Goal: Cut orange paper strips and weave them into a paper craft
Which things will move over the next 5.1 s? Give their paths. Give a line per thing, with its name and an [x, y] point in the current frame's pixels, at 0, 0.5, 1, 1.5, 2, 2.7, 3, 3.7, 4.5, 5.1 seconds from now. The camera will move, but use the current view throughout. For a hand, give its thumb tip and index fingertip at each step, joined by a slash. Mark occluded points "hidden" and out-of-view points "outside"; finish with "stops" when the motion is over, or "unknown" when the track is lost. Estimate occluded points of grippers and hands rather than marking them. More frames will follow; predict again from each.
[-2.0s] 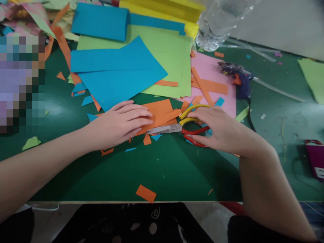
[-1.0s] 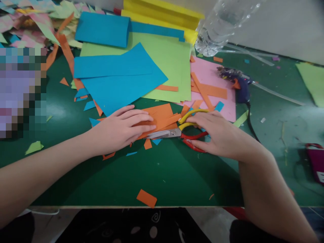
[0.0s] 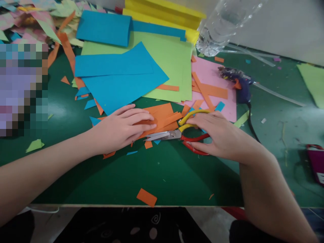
scissors with red and yellow handles: [180, 134] [175, 134] [178, 133] [177, 133] [175, 135] stops

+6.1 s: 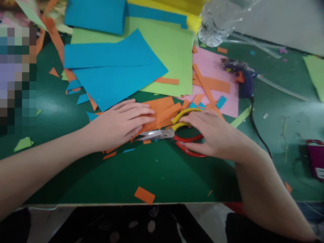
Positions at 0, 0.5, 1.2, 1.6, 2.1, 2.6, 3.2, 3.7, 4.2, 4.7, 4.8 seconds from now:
scissors with red and yellow handles: [174, 133] [174, 133] [174, 133] [174, 133] [178, 131] [182, 127] [175, 131] [179, 129] [178, 129] [175, 131] [174, 131]
left hand: [144, 126]/[154, 121] [143, 126]/[154, 122] [142, 126]/[154, 121] [143, 126]/[154, 121] [143, 126]/[154, 121] [139, 124]/[153, 120] [141, 123]/[146, 125] [142, 128]/[154, 126] stops
right hand: [182, 141]/[178, 125] [183, 141]/[177, 126] [182, 141]/[177, 126] [182, 141]/[178, 125] [187, 140]/[182, 124] [190, 137]/[187, 122] [183, 140]/[179, 123] [187, 139]/[183, 122] [186, 136]/[182, 120] [183, 139]/[179, 122] [181, 140]/[178, 123]

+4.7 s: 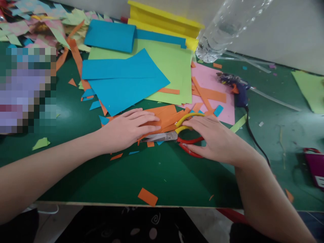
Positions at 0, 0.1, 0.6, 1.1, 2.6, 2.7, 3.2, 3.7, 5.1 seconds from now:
scissors with red and yellow handles: [177, 136] [175, 136] [174, 138] [172, 139] stops
right hand: [184, 143]/[180, 128] [182, 145]/[179, 129] [181, 145]/[177, 129] [180, 147]/[177, 130] [179, 148]/[175, 132] stops

